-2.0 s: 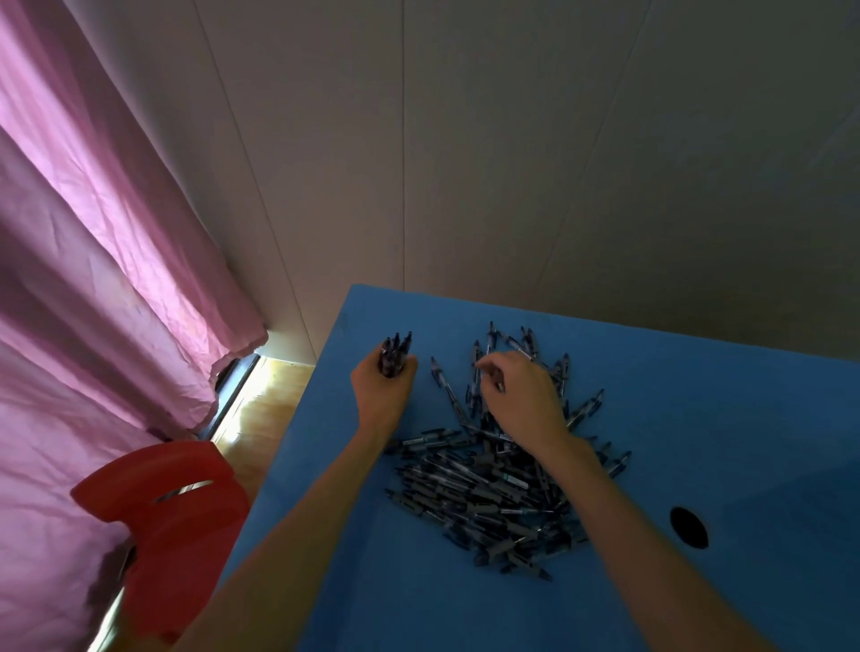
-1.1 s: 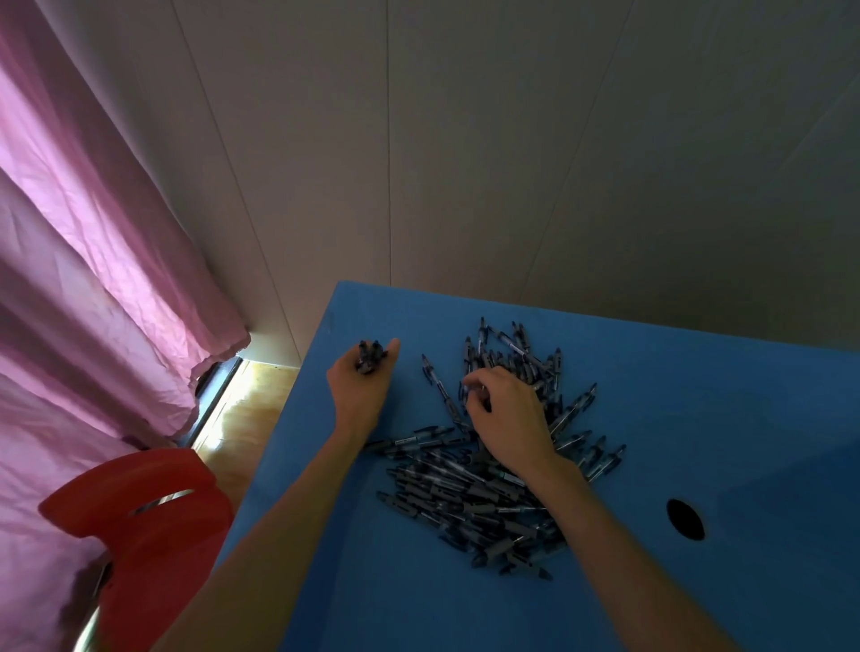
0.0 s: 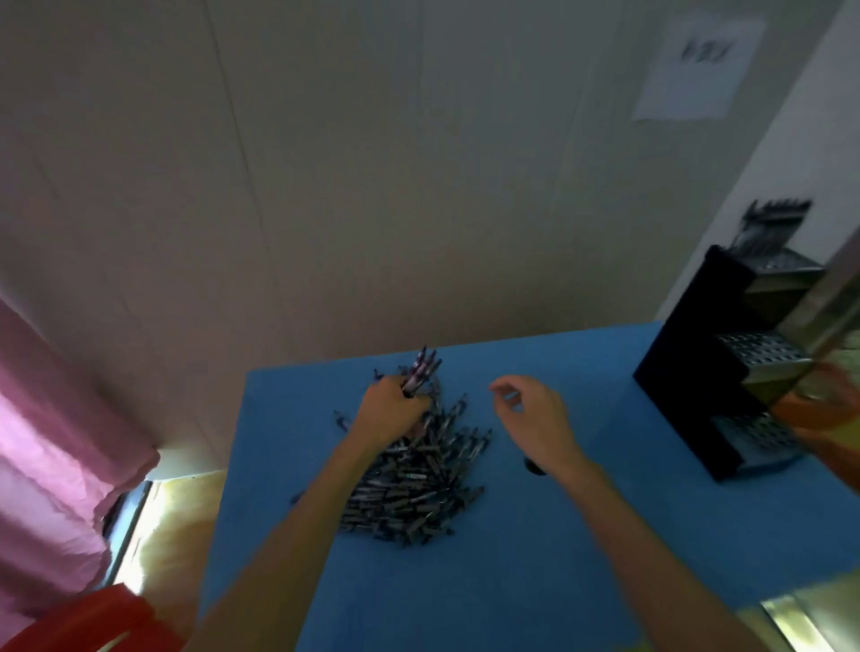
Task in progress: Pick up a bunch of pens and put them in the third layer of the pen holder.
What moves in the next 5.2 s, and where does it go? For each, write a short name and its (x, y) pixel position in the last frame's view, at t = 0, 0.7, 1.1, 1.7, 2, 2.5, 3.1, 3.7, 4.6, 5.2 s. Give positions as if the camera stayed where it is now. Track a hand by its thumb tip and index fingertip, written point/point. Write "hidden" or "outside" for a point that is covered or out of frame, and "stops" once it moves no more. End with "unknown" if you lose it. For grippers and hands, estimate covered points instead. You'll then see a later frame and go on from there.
bunch of black gel pens: (419, 374) (772, 393) outside (852, 275) (840, 248) (811, 240) (780, 237) (768, 236) (766, 236) (738, 234)
black gel pen: hidden hidden hidden hidden hidden outside (831, 210) (806, 229) hidden hidden
left hand: (423, 402)/(411, 407) (768, 430)/(752, 428) outside/(859, 406) (842, 290)/(838, 309) (836, 267)/(817, 278) (804, 256)/(804, 268) (767, 256)/(776, 266) (766, 257)/(756, 269) (767, 256)/(759, 266) (730, 256)/(736, 263)
right hand: (495, 396)/(489, 388) (852, 457)/(837, 451) outside outside outside outside (833, 205)/(836, 199) (802, 230)/(808, 237) (801, 221)/(792, 228) (789, 210)/(787, 208)

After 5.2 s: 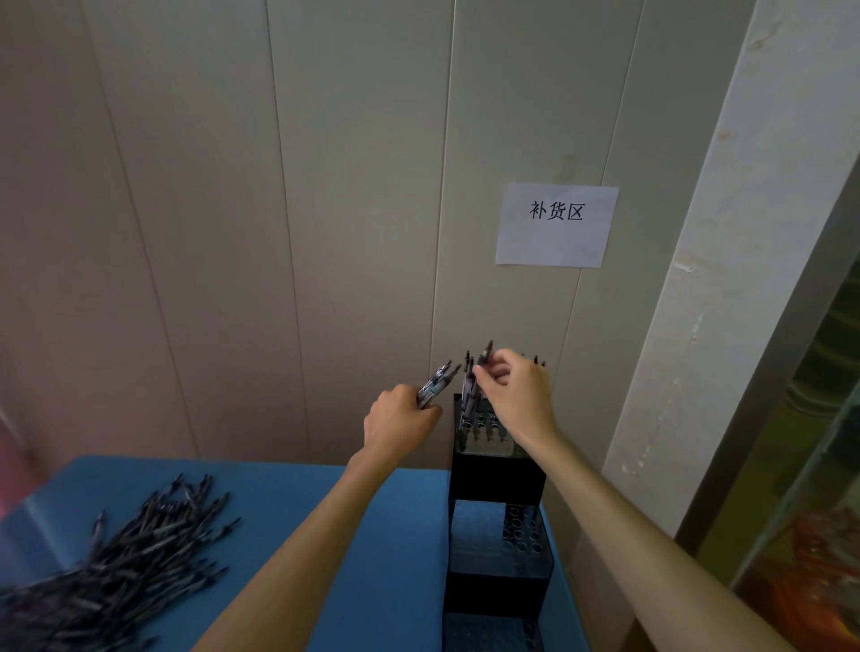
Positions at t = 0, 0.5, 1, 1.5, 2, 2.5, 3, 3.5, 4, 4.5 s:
bunch of black gel pens: (434, 386) (438, 388) (436, 386) (443, 389) (434, 385) (435, 383) (443, 382) (465, 387) (451, 396) (452, 392)
black gel pen: (477, 375) (467, 391) (466, 404) hidden hidden hidden hidden hidden hidden hidden
black gel pen: hidden hidden hidden (484, 377) (497, 370) (482, 393) (480, 406) hidden hidden hidden
left hand: (430, 409)/(421, 416) (435, 411)/(429, 418) (435, 408)/(430, 417) (444, 409)/(434, 422) (432, 412)/(422, 418) (433, 412)/(425, 417) (438, 410)/(431, 417) (470, 404)/(457, 422) (445, 409)/(437, 420) (445, 403)/(438, 418)
right hand: (476, 367)/(480, 364) (461, 385)/(469, 385) (463, 395)/(465, 400) (495, 366)/(492, 369) (500, 365)/(502, 370) (479, 386)/(484, 393) (482, 401)/(489, 408) (474, 387)/(471, 382) (528, 354)/(528, 350) (506, 366)/(508, 362)

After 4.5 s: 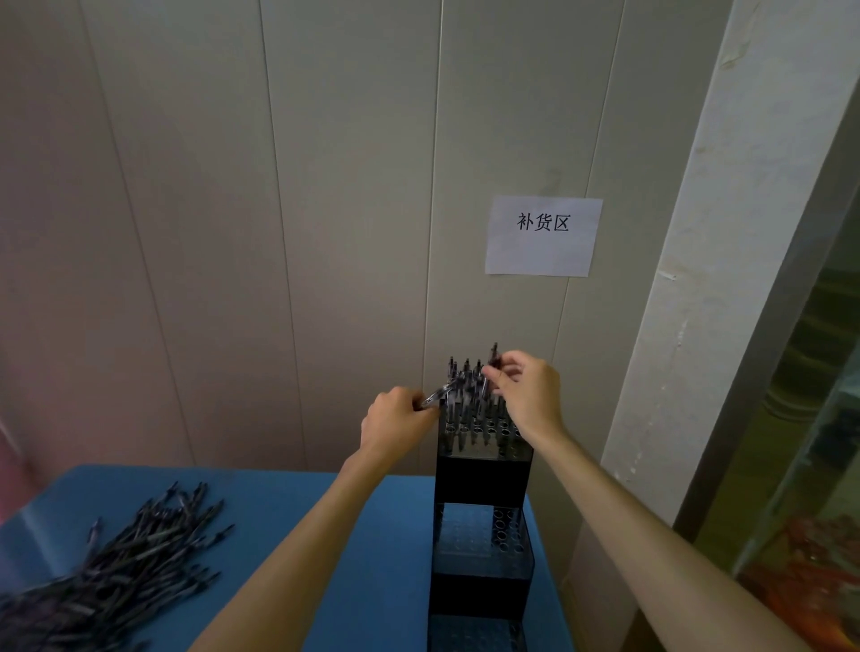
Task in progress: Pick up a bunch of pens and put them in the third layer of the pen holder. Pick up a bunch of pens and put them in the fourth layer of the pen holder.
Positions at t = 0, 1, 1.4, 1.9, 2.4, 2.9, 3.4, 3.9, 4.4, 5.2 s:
black gel pen: hidden (468, 396) (510, 380) (502, 383) (492, 409) hidden hidden hidden hidden hidden
left hand: (429, 407)/(422, 422) (471, 409)/(457, 426) (437, 414)/(430, 425) (439, 412)/(433, 414) (436, 416)/(432, 418) (411, 438)/(407, 418) (229, 534)/(228, 500) outside outside outside/(3, 577)
right hand: (487, 371)/(489, 367) (467, 405)/(464, 401) (523, 370)/(520, 370) (501, 378)/(503, 373) (491, 402)/(498, 404) (455, 440)/(453, 427) (305, 505)/(300, 493) (76, 616)/(85, 591) (25, 620)/(39, 597) (63, 564)/(74, 553)

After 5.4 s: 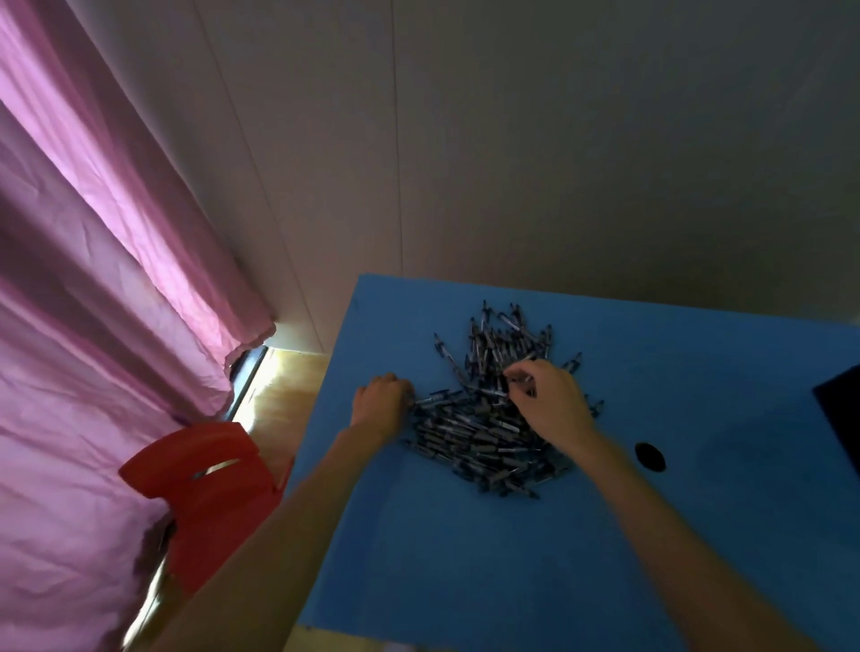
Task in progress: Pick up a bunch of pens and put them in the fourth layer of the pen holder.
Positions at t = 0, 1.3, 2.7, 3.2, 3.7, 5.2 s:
bunch of black gel pens: hidden (451, 346) (418, 384) (373, 334) (372, 314) (453, 316)
left hand: (405, 396)/(409, 390) (456, 358)/(443, 374) (416, 414)/(408, 405) (394, 350)/(388, 359) (399, 338)/(386, 346) (445, 332)/(453, 330)
right hand: (513, 381)/(506, 372) (528, 379)/(519, 370) (517, 386)/(507, 380) (518, 389)/(509, 382) (528, 392)/(515, 385) (554, 400)/(541, 394)

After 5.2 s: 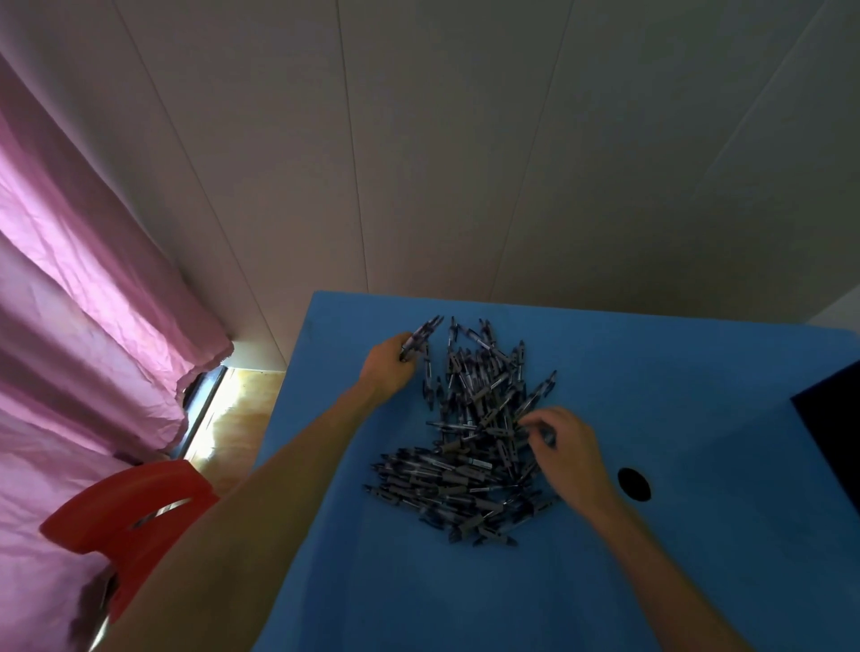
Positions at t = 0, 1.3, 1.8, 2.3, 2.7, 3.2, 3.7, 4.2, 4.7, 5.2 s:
bunch of black gel pens: (418, 339) (394, 385) (351, 354) (358, 376) (361, 377) (406, 342) (628, 391) outside outside outside
left hand: (410, 357)/(419, 353) (357, 386)/(365, 377) (370, 360)/(364, 384) (379, 367)/(362, 403) (376, 382)/(367, 402) (426, 375)/(398, 381) (627, 445)/(607, 434) outside outside outside
right hand: (532, 431)/(517, 426) (521, 427)/(506, 422) (502, 427)/(486, 423) (484, 409)/(468, 402) (477, 412)/(462, 405) (515, 405)/(501, 394) (730, 461)/(716, 453) outside outside outside

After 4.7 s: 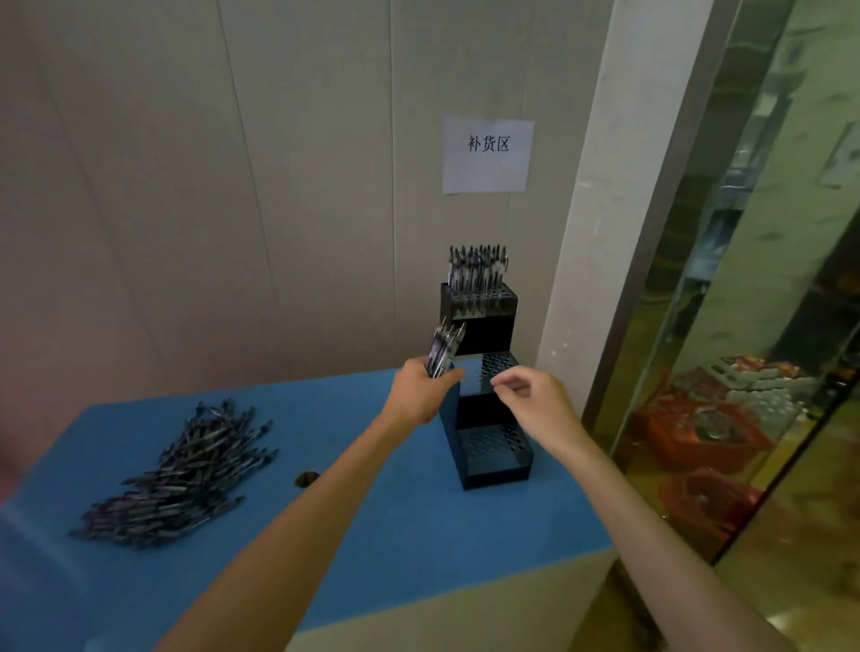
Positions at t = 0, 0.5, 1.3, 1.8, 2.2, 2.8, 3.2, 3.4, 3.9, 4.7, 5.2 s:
bunch of black gel pens: (442, 351) (494, 312) (485, 281) (462, 276) (459, 271) (464, 270) (463, 273) (464, 274) (475, 276) (457, 270) (456, 273)
black gel pen: hidden hidden (509, 272) (510, 251) (501, 251) (495, 270) (498, 284) hidden hidden hidden hidden
black gel pen: hidden hidden hidden hidden hidden hidden hidden hidden (491, 267) (510, 258) (503, 280)
left hand: (461, 370)/(434, 380) (510, 336)/(498, 343) (511, 297)/(492, 307) (471, 296)/(467, 301) (468, 292)/(463, 296) (471, 291)/(470, 292) (471, 293)/(469, 296) (475, 294)/(471, 297) (483, 296)/(479, 300) (463, 292)/(458, 295) (461, 296)/(456, 297)
right hand: (500, 386)/(490, 383) (513, 323)/(509, 327) (511, 269)/(508, 274) (513, 250)/(511, 249) (501, 251)/(500, 250) (496, 263)/(498, 265) (497, 278)/(498, 281) (490, 273)/(488, 273) (491, 265)/(489, 268) (509, 258)/(509, 258) (502, 275)/(508, 285)

